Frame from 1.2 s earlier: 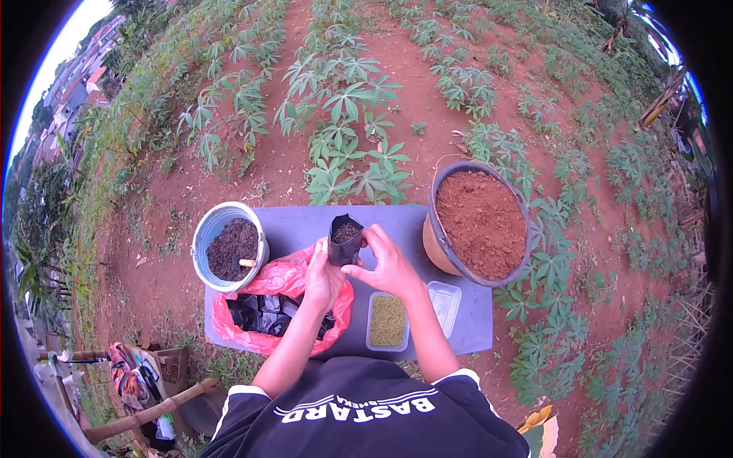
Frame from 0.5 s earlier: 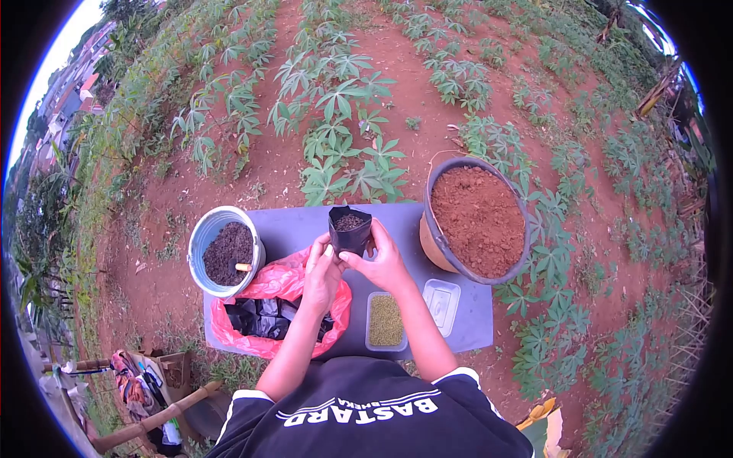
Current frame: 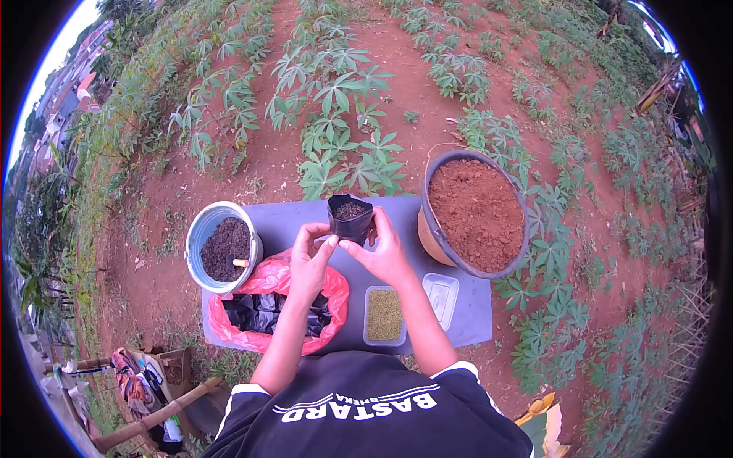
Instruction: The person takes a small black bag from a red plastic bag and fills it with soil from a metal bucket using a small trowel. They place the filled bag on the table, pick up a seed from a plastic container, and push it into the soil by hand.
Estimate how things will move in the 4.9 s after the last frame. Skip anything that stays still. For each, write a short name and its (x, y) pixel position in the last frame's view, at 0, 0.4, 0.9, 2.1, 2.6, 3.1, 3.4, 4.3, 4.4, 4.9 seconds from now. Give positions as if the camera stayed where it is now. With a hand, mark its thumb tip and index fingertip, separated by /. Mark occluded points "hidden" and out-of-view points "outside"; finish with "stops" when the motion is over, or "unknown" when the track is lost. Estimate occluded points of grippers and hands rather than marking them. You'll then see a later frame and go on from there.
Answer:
small black bag filled with soil: (350, 219) (354, 220) (355, 227) (384, 218) stops
empty small black bag: hidden hidden hidden hidden hidden hidden hidden (281, 302) (279, 303) (247, 329)
left hand: (335, 239)/(328, 226) (326, 238)/(336, 232) (328, 223)/(332, 234) (372, 213)/(368, 211) (367, 236)/(361, 233) (316, 305)/(312, 300) (265, 325)/(267, 322) (236, 337)/(238, 328) (232, 337)/(234, 329) (224, 328)/(229, 322)
right hand: (343, 245)/(358, 216) (350, 244)/(366, 211) (354, 248)/(367, 218) (384, 232)/(392, 209) (388, 260)/(394, 243) (375, 297)/(373, 284) (313, 321)/(312, 311) (287, 302)/(297, 304) (288, 302)/(296, 303) (269, 348)/(277, 350)

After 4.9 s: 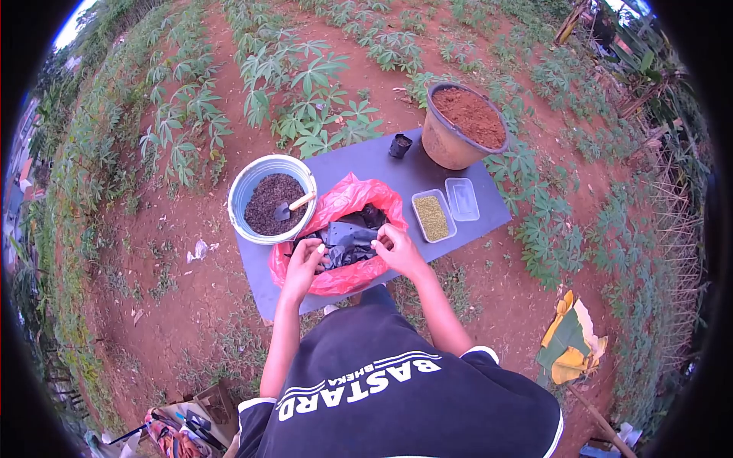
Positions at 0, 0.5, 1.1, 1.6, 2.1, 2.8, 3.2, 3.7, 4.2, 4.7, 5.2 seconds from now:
empty small black bag: (347, 236) (322, 243) (332, 231) (358, 210) (405, 177) (431, 180) (436, 186) (439, 190) (430, 192) (429, 194) (426, 188)
left hand: (321, 247)/(321, 243) (300, 245)/(302, 246) (299, 238)/(300, 241) (361, 225)/(347, 197) (409, 191)/(396, 179) (431, 185)/(428, 182) (444, 195)/(435, 191) (434, 196)/(430, 195) (430, 198)/(428, 197) (427, 199)/(426, 198) (426, 209)/(422, 205)
right hand: (374, 244)/(383, 242) (337, 246)/(340, 237) (351, 221)/(360, 215) (367, 209)/(372, 205) (412, 188)/(420, 183) (439, 187)/(440, 188) (441, 180)/(442, 184) (445, 181)/(448, 180) (438, 193)/(439, 195) (437, 194)/(442, 193) (442, 190)/(447, 185)

